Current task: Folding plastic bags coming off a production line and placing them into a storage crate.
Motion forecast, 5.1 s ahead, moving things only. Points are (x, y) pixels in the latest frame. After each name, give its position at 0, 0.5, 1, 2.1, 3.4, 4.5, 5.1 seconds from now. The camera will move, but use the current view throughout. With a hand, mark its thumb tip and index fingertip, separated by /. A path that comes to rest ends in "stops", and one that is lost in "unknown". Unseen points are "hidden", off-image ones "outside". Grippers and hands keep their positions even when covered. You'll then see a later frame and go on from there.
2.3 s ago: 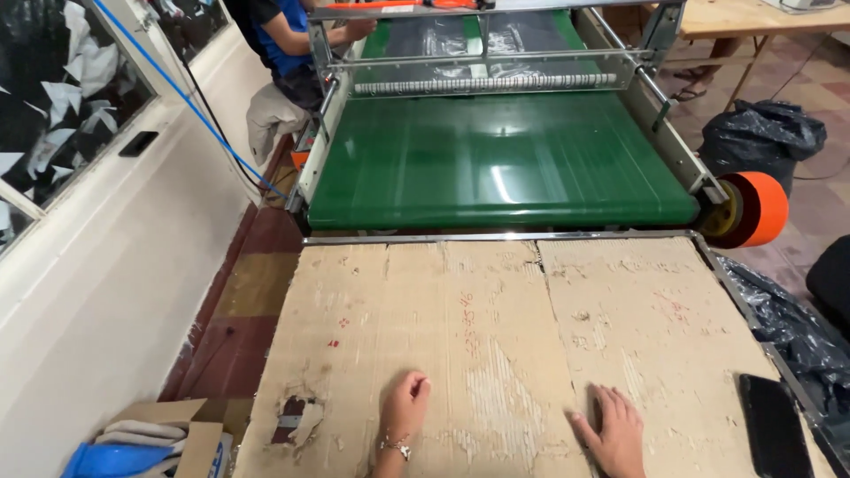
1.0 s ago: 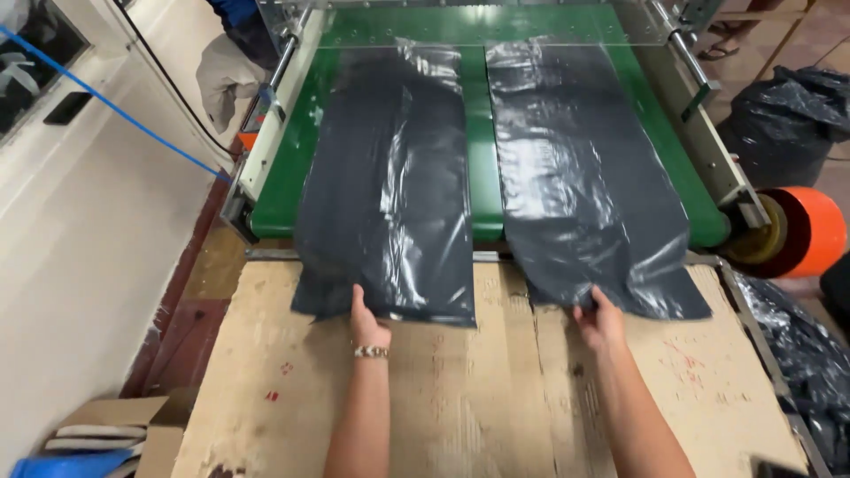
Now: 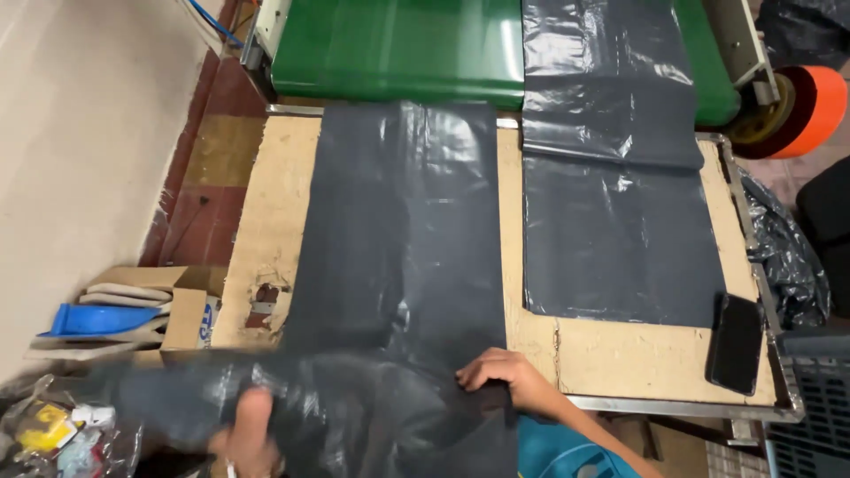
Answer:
dark gray plastic bag: (392, 299) (403, 205) (407, 198) (412, 217) (406, 281) (408, 303) (443, 299)
left hand: (260, 382)/(265, 359) (328, 256)/(296, 268) (313, 271)/(309, 277) (443, 235)/(427, 202) (316, 311)/(298, 280) (354, 389)/(348, 389) (378, 281)/(371, 290)
right hand: (471, 394)/(472, 386) (480, 220)/(485, 221) (491, 249)/(496, 251) (475, 176)/(512, 160) (510, 312)/(491, 296) (392, 382)/(381, 345) (482, 336)/(476, 338)

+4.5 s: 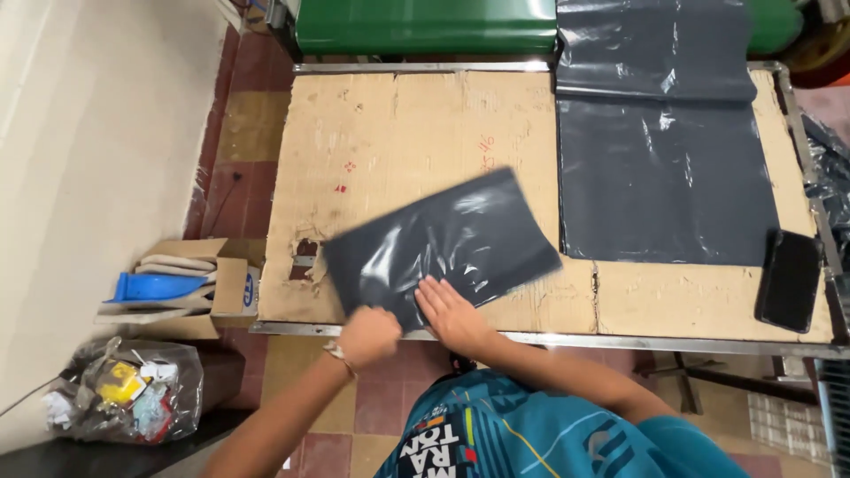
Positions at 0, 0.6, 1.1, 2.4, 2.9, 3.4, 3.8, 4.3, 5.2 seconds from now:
dark gray plastic bag: (441, 248) (472, 249) (392, 246) (393, 233) stops
dark gray plastic bag: (660, 113) (660, 113) (660, 113) (688, 177) (651, 224) (577, 211) (576, 207) (588, 200) (584, 252)
left hand: (391, 335)/(386, 336) (409, 233)/(403, 242) (361, 226)/(343, 214) (563, 250)/(566, 240) (568, 174)/(561, 185) (516, 145)/(499, 153) (511, 131)/(496, 134) (579, 171)/(578, 171) (515, 180)/(491, 176)
right hand: (427, 328)/(415, 292) (514, 284)/(507, 287) (645, 233)/(655, 225) outside outside (681, 151)/(689, 154) (673, 143)/(709, 141) (678, 105)/(693, 99) (696, 303)/(683, 291)

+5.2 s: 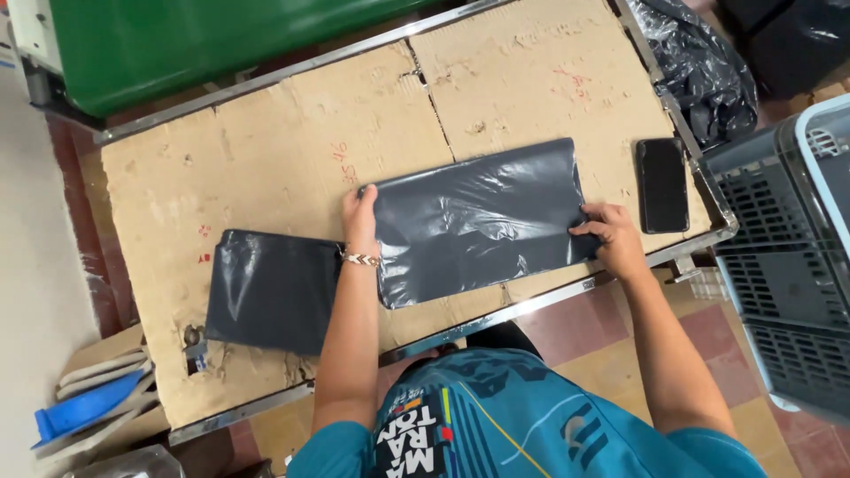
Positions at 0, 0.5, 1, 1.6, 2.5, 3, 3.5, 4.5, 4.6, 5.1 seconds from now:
dark gray plastic bag: (478, 222) (481, 215) (541, 221) (558, 229) (282, 290) (264, 291) (287, 293) (748, 317) (843, 317) outside
left hand: (377, 183)/(356, 183) (449, 296)/(443, 297) (490, 158)/(497, 210) (509, 198)/(504, 189) (214, 288)/(198, 289) (271, 286)/(222, 268) (250, 257)/(218, 255) (799, 304)/(808, 235) (845, 305)/outside outside
right hand: (588, 238)/(573, 232) (472, 301)/(458, 261) (564, 269)/(557, 285) (578, 268)/(571, 265) (326, 301)/(335, 270) (292, 391)/(260, 363) (305, 371)/(284, 336) (761, 338)/(752, 323) (839, 339)/(831, 338) outside

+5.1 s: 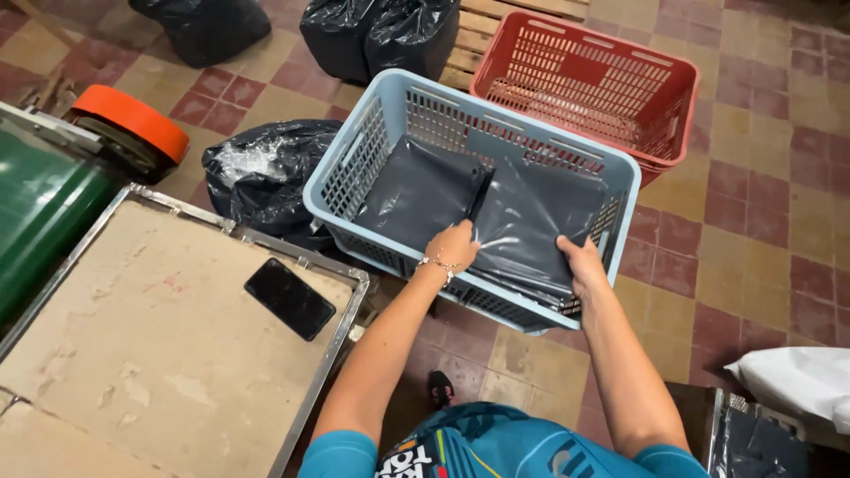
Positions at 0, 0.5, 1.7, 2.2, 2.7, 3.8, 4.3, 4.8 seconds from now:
dark gray plastic bag: outside outside outside outside outside outside (155, 289) (169, 282)
left hand: (477, 245)/(467, 233) (535, 269)/(523, 257) unknown
right hand: (556, 236)/(566, 225) (529, 195)/(547, 159) (501, 156)/(478, 160) (242, 404)/(244, 420) (220, 404)/(211, 390) (1, 301)/(18, 315) (249, 465)/(253, 467) outside

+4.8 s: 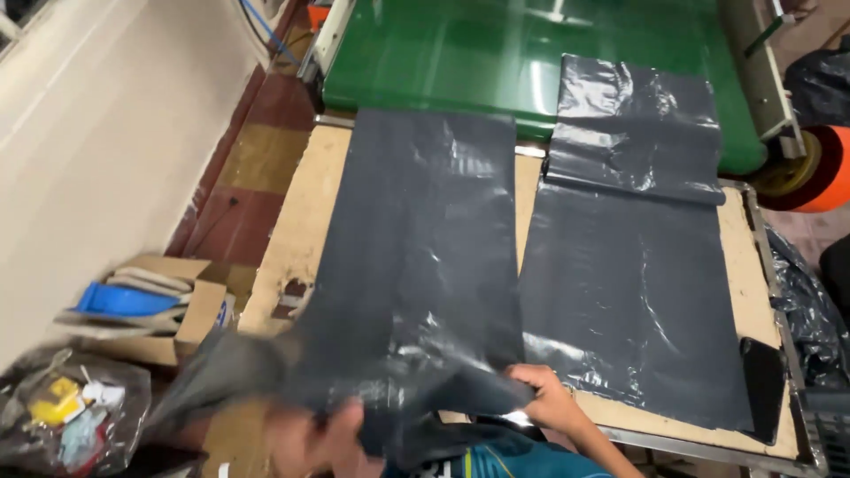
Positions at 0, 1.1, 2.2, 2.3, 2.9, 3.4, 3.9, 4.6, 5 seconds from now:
dark gray plastic bag: (418, 279) (431, 245) (439, 277) (449, 295) (431, 306) (432, 305) (430, 338) (398, 312) (385, 306)
left hand: (356, 378)/(321, 395) (337, 320)/(324, 322) (370, 220)/(410, 223) (336, 221)/(382, 227) (433, 279)/(423, 249) (380, 370)/(368, 328) (404, 337)/(408, 343) (395, 290)/(379, 259) (532, 337)/(556, 305)
right hand: (502, 396)/(505, 389) (519, 322)/(530, 308) (493, 218)/(496, 209) (508, 263)/(501, 258) (438, 299)/(447, 256) (451, 306)/(469, 268) (445, 396)/(446, 401) (540, 381)/(567, 339) (559, 346)/(571, 332)

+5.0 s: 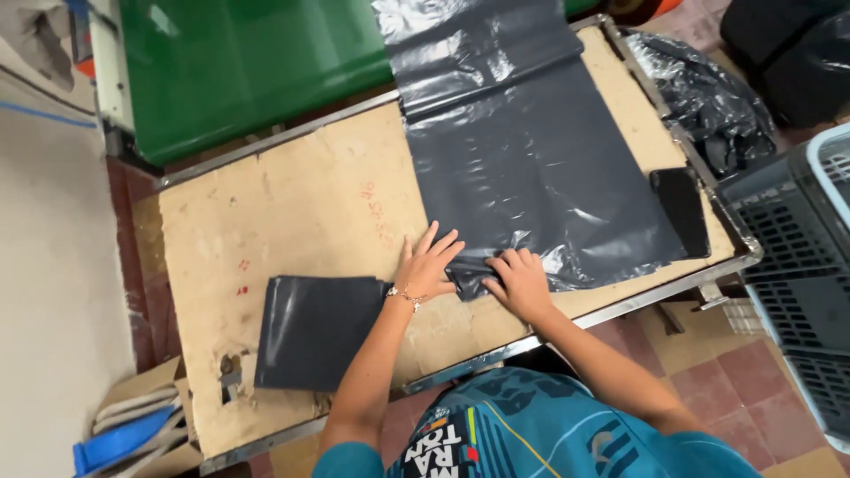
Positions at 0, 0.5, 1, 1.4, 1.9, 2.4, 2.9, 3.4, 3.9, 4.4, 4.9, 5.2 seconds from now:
dark gray plastic bag: (518, 146) (516, 134) (530, 260) (525, 213) (495, 223) (488, 197) (503, 203) (503, 241) (511, 238) (554, 241) (567, 236) (578, 234)
left hand: (455, 286)/(462, 245) (468, 245)/(488, 230) (517, 395)/(528, 400) (409, 149)/(413, 145) (401, 164)/(382, 166) (460, 167)/(455, 154) (412, 161)/(448, 172) (403, 206)/(396, 206) (479, 306)/(470, 311) (525, 180)/(525, 223) (523, 208)/(503, 197) (525, 216)/(516, 205)
right hand: (482, 281)/(488, 261) (508, 294)/(506, 283) (767, 314)/(748, 291) (643, 146)/(646, 131) (554, 115)/(559, 98) (540, 107)/(560, 94) (567, 130)/(575, 118) (608, 220)/(608, 225) (507, 313)/(494, 271) (577, 298)/(566, 307) (598, 270)/(589, 282) (599, 270)/(595, 271)

